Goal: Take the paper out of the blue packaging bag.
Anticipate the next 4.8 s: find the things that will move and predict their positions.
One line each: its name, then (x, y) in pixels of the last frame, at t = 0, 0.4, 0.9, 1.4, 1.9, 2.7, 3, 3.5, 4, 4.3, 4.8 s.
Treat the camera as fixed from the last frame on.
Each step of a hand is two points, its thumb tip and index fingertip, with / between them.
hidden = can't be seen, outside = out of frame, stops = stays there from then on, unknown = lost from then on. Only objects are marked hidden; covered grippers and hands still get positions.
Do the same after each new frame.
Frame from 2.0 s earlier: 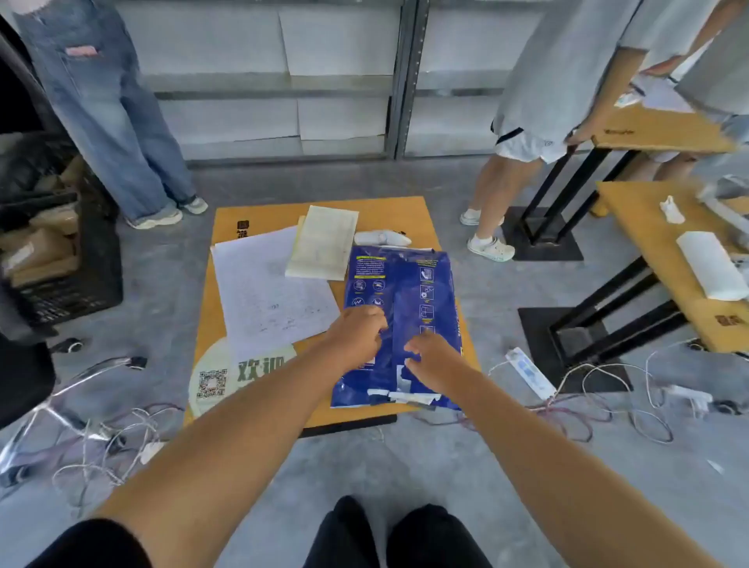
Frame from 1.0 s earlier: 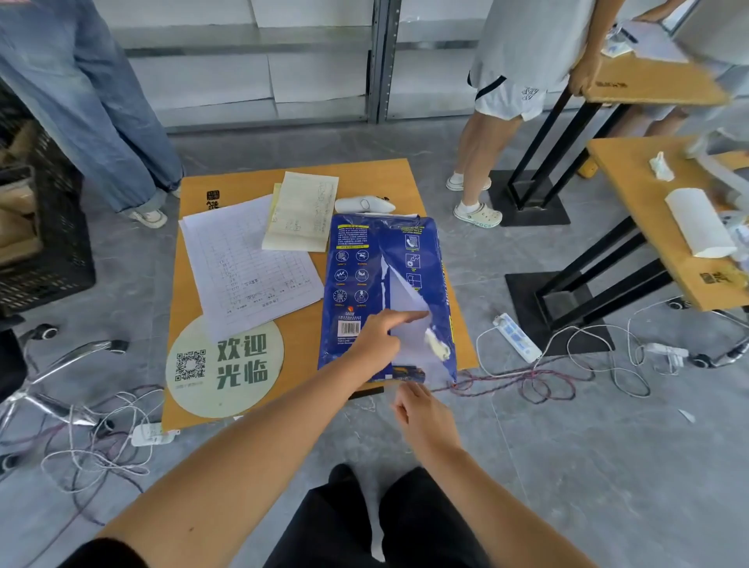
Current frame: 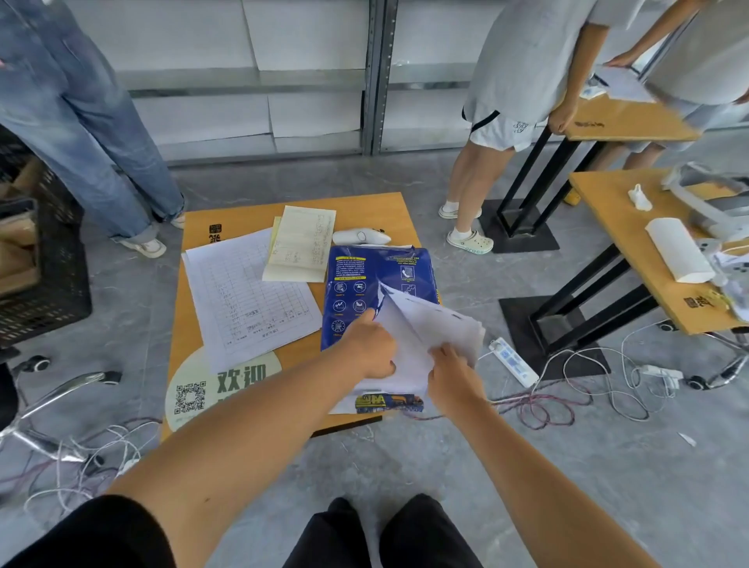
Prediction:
blue paper packaging bag: (384, 321) (384, 312) (384, 309) (384, 307) (381, 293) stops
stack of white printer paper: (400, 357) (400, 357) (400, 357) (383, 356) (386, 356) (391, 367) (385, 373) (378, 393) (383, 416) (387, 420) outside
left hand: (389, 358)/(377, 354) (326, 372)/(342, 353) (320, 395)/(324, 399) (330, 387)/(328, 387) (335, 373)/(332, 378) (341, 390)/(335, 392) (333, 392)/(335, 403) (332, 395)/(335, 410) (335, 391)/(337, 395) (350, 388)/(351, 385) (355, 478)/(356, 465)
right hand: (439, 371)/(434, 352) (454, 382)/(457, 372) (441, 385)/(442, 384) (453, 378)/(450, 377) (435, 377)/(442, 376) (449, 379)/(450, 388) (439, 391)/(439, 389) (427, 413)/(423, 406) (426, 398)/(428, 396) (428, 388)/(423, 387) (452, 472)/(440, 460)

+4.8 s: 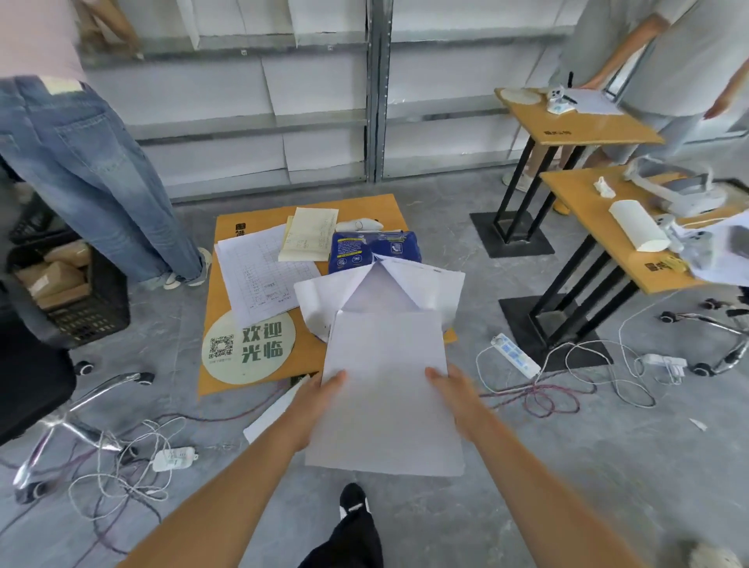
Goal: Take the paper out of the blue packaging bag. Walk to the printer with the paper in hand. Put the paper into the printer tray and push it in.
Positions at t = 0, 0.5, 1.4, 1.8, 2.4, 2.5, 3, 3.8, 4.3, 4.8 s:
stack of white printer paper: (386, 388) (701, 560) hidden hidden hidden hidden hidden hidden hidden hidden
left hand: (347, 369)/(350, 370) (666, 481)/(646, 468) unknown
right hand: (426, 373)/(417, 369) outside unknown

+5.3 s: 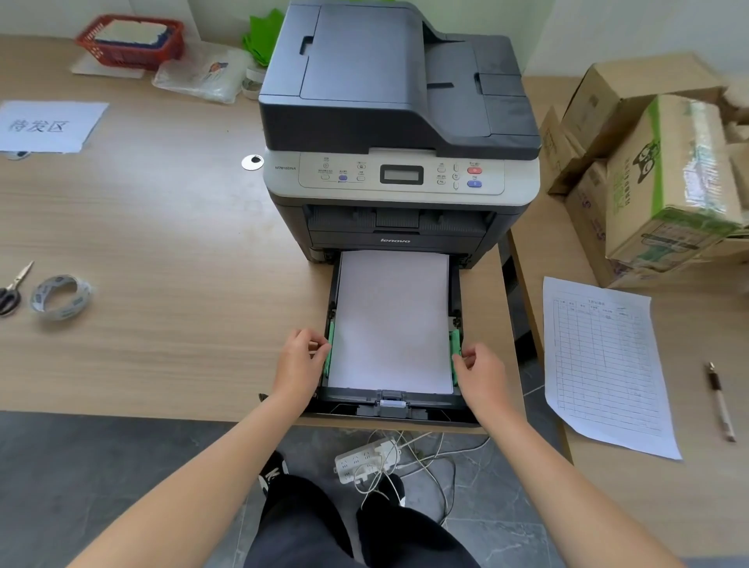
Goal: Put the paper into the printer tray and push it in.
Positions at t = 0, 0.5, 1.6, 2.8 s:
black printer paper tray: (392, 342) (393, 343) (397, 300) (396, 257)
left hand: (326, 345)/(326, 345) (323, 356)/(334, 337) (362, 349)/(348, 350) (357, 281)/(356, 262)
right hand: (458, 354)/(463, 351) (456, 356)/(451, 364) (435, 362)/(436, 355) (433, 287)/(438, 265)

